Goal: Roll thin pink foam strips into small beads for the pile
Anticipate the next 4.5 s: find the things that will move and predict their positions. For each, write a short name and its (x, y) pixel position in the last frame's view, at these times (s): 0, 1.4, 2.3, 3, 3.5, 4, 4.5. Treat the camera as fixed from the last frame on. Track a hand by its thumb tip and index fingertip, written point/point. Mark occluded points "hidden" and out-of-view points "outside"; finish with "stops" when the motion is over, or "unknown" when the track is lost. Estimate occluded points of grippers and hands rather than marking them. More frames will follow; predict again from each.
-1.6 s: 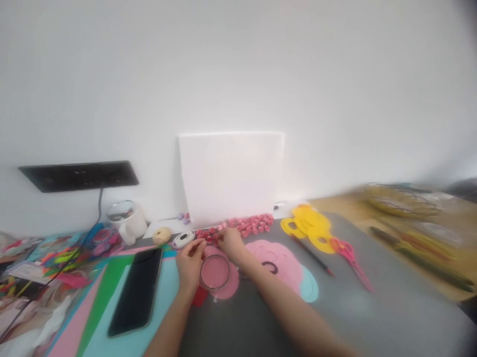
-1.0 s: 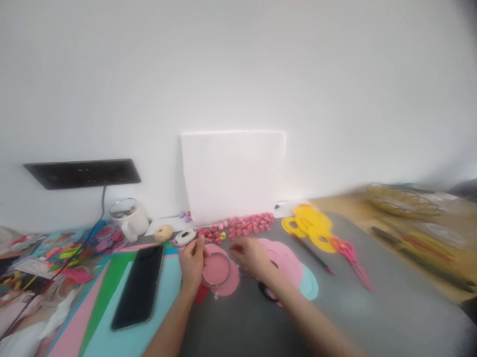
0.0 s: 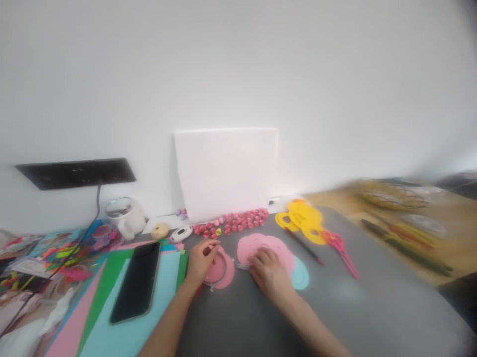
pink foam spiral strip: hidden (259, 227) (225, 242) (228, 236) (220, 238) (224, 232) (230, 234)
left hand: (219, 245)/(220, 245) (224, 249)/(236, 258) (217, 244)/(220, 245) (208, 240)/(217, 231) (206, 236)/(221, 232) (213, 242)/(214, 240) (211, 240)/(215, 232)
right hand: (255, 267)/(247, 263) (261, 223)/(258, 220) (238, 233)/(235, 234) (234, 229)/(232, 233) (225, 247)/(219, 237) (232, 239)/(230, 241) (235, 236)/(233, 235)

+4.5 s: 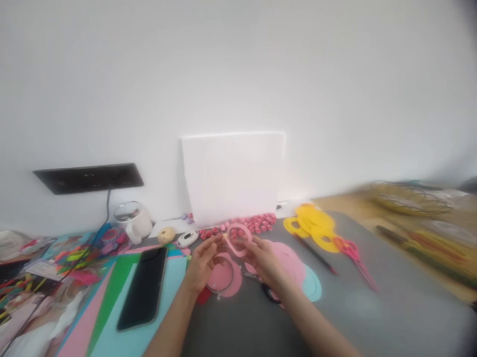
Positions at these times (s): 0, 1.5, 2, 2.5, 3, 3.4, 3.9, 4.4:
pink foam spiral strip: (238, 239) (226, 257) (224, 253) (232, 238) (228, 244) (224, 266) (221, 265) (226, 271)
left hand: (219, 245)/(223, 237) (225, 252)/(223, 246) (218, 243)/(220, 240) (219, 244)/(223, 236) (221, 245)/(223, 238) (223, 246)/(224, 246) (218, 244)/(219, 245) (224, 248)/(223, 250)
right hand: (243, 241)/(240, 241) (239, 244)/(239, 249) (233, 258)/(233, 251) (234, 246)/(233, 238) (235, 238)/(233, 243) (229, 248)/(228, 246) (225, 241)/(223, 243) (226, 244)/(225, 244)

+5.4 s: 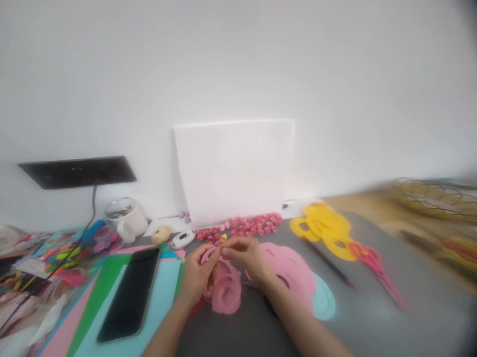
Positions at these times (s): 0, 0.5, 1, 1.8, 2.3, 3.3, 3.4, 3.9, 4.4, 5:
pink foam spiral strip: (224, 285) (222, 281) (224, 280) (224, 282) (223, 282) (225, 288) (225, 289) (228, 296) (230, 301) (225, 292)
left hand: (220, 250)/(219, 257) (219, 249)/(219, 255) (219, 249)/(220, 254) (219, 249)/(220, 255) (218, 250)/(220, 255) (221, 253)/(225, 258) (222, 254)/(227, 260) (228, 263)/(235, 263) (237, 278)/(242, 281) (222, 253)/(227, 257)
right hand: (222, 252)/(222, 249) (224, 247)/(225, 244) (224, 248)/(226, 243) (222, 252)/(224, 240) (223, 247)/(223, 240) (222, 255)/(226, 245) (222, 256)/(226, 246) (222, 269)/(223, 254) (222, 287)/(216, 268) (231, 242)/(225, 240)

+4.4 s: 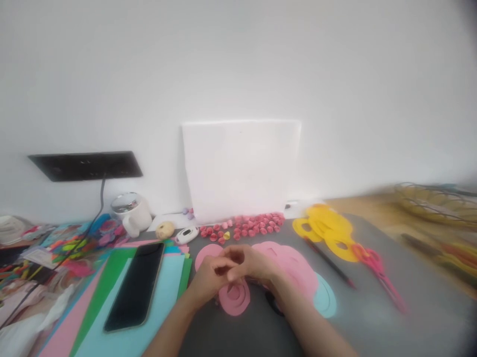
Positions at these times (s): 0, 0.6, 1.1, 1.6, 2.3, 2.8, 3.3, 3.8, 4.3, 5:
pink foam spiral strip: (234, 296) (229, 287) (228, 285) (228, 283) (229, 281) (228, 281) (228, 281) (230, 271) (226, 269) (226, 266)
left hand: (240, 274)/(246, 277) (227, 249)/(231, 253) (222, 247)/(227, 242) (221, 247)/(223, 241) (225, 247)/(224, 247) (223, 244)/(222, 245) (224, 247)/(224, 249) (222, 247)/(223, 241) (224, 245)/(225, 250) (224, 246)/(226, 250)
right hand: (227, 281)/(220, 264) (235, 239)/(229, 237) (239, 245)/(231, 227) (236, 244)/(231, 227) (230, 241)/(228, 245) (231, 244)/(229, 243) (231, 244)/(233, 245) (235, 242)/(233, 238) (234, 242)/(237, 242) (237, 240)/(239, 240)

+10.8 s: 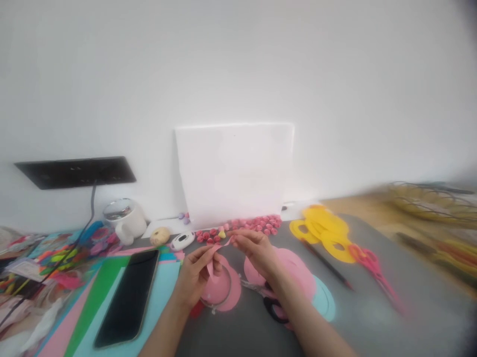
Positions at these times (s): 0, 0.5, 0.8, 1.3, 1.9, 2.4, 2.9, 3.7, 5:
pink foam spiral strip: (214, 262) (215, 262) (216, 260) (219, 258) (220, 259) (226, 260) (225, 258) stops
left hand: (216, 250)/(220, 250) (219, 252)/(222, 251) (218, 252)/(222, 249) (219, 252)/(223, 255) (217, 251)/(221, 257) (222, 254)/(224, 259) (220, 252)/(224, 255) (220, 254)/(223, 249) (222, 254)/(223, 253)

